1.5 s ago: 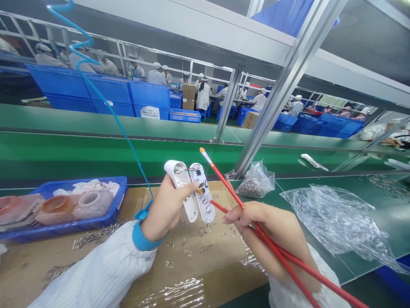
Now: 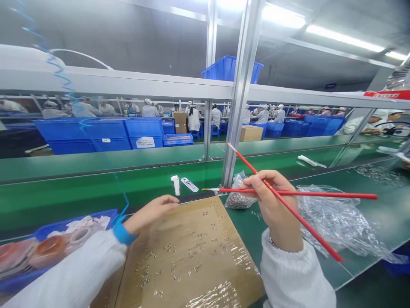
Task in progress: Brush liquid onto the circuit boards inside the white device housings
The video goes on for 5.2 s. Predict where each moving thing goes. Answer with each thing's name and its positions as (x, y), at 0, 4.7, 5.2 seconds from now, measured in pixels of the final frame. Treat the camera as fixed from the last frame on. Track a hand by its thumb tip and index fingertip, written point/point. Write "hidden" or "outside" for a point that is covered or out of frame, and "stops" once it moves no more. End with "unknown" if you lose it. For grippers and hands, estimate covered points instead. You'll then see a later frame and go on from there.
pair of red-handled brushes: (282, 197) (108, 259) (107, 227)
right hand: (254, 176)/(254, 180) (75, 265)/(61, 266) (84, 220)/(84, 226)

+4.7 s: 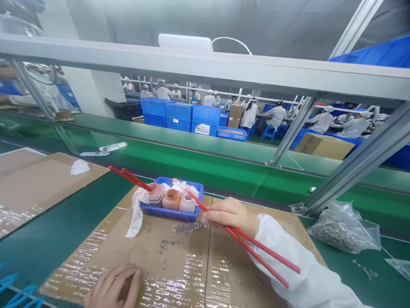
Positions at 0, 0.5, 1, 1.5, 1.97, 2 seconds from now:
pair of red-handled brushes: (236, 233) (229, 203) (234, 204) (238, 210) (385, 233) (390, 235)
right hand: (208, 222)/(201, 218) (212, 188)/(210, 193) (215, 187)/(212, 194) (219, 192)/(216, 198) (355, 202)/(327, 199) (363, 203)/(333, 199)

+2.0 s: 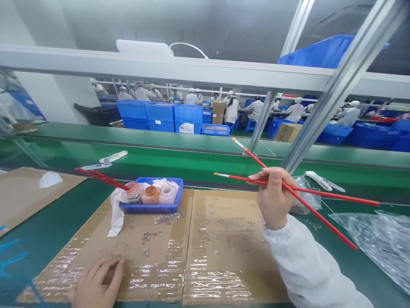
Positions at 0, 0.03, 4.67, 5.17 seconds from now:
pair of red-handled brushes: (291, 188) (295, 189) hidden (276, 202)
white device housing with circuit board: (105, 162) (105, 162) hidden (216, 160)

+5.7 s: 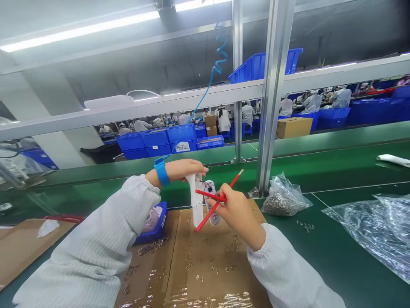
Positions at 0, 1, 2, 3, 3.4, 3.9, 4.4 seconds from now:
pair of red-handled brushes: (218, 199) (214, 205) (220, 247) (217, 207) (210, 205) (211, 203) (212, 206)
white device housing with circuit board: (203, 198) (199, 203) (178, 193) (178, 198) (176, 200) (180, 200) (185, 199)
left hand: (209, 169)/(204, 177) (205, 200)/(200, 197) (178, 185)/(172, 183) (184, 192)/(177, 193) (183, 194)/(176, 196) (184, 193)/(179, 194) (187, 192)/(183, 192)
right hand: (212, 199)/(221, 201) (213, 199)/(219, 203) (222, 241)/(219, 247) (207, 206)/(204, 206) (201, 207)/(202, 209) (201, 208)/(204, 207) (205, 210)/(202, 213)

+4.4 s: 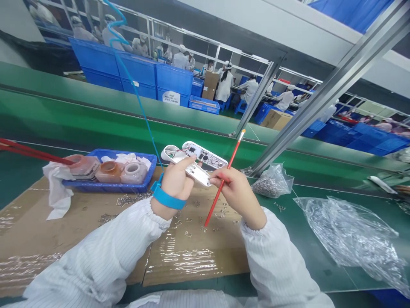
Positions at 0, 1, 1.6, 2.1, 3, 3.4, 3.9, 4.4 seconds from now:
pair of red-handled brushes: (224, 178) (309, 205) (356, 219) (323, 234) (330, 225) (333, 220) (334, 231) (305, 233)
white device housing with circuit board: (193, 162) (198, 166) (206, 173) (201, 166) (200, 167) (208, 175) stops
left hand: (198, 155)/(191, 152) (206, 158)/(197, 152) (215, 172)/(210, 168) (208, 167)/(205, 160) (209, 166)/(205, 161) (215, 178)/(217, 170) (213, 171)/(211, 166) (212, 164)/(202, 157)
right hand: (214, 179)/(210, 182) (310, 195)/(275, 182) (330, 203)/(315, 199) (364, 282)/(302, 250) unknown

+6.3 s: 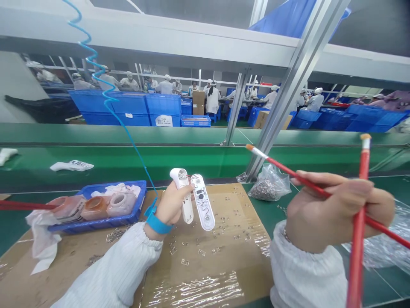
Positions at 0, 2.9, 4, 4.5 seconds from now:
pair of red-handled brushes: (349, 210) (409, 218) (195, 195) (191, 200)
white device housing with circuit board: (194, 198) (224, 164) stops
white device housing with circuit board: (72, 166) hidden (156, 159) (153, 157)
right hand: (356, 181)/(332, 194) outside/(376, 200) (187, 194)/(190, 196) (192, 196)/(187, 201)

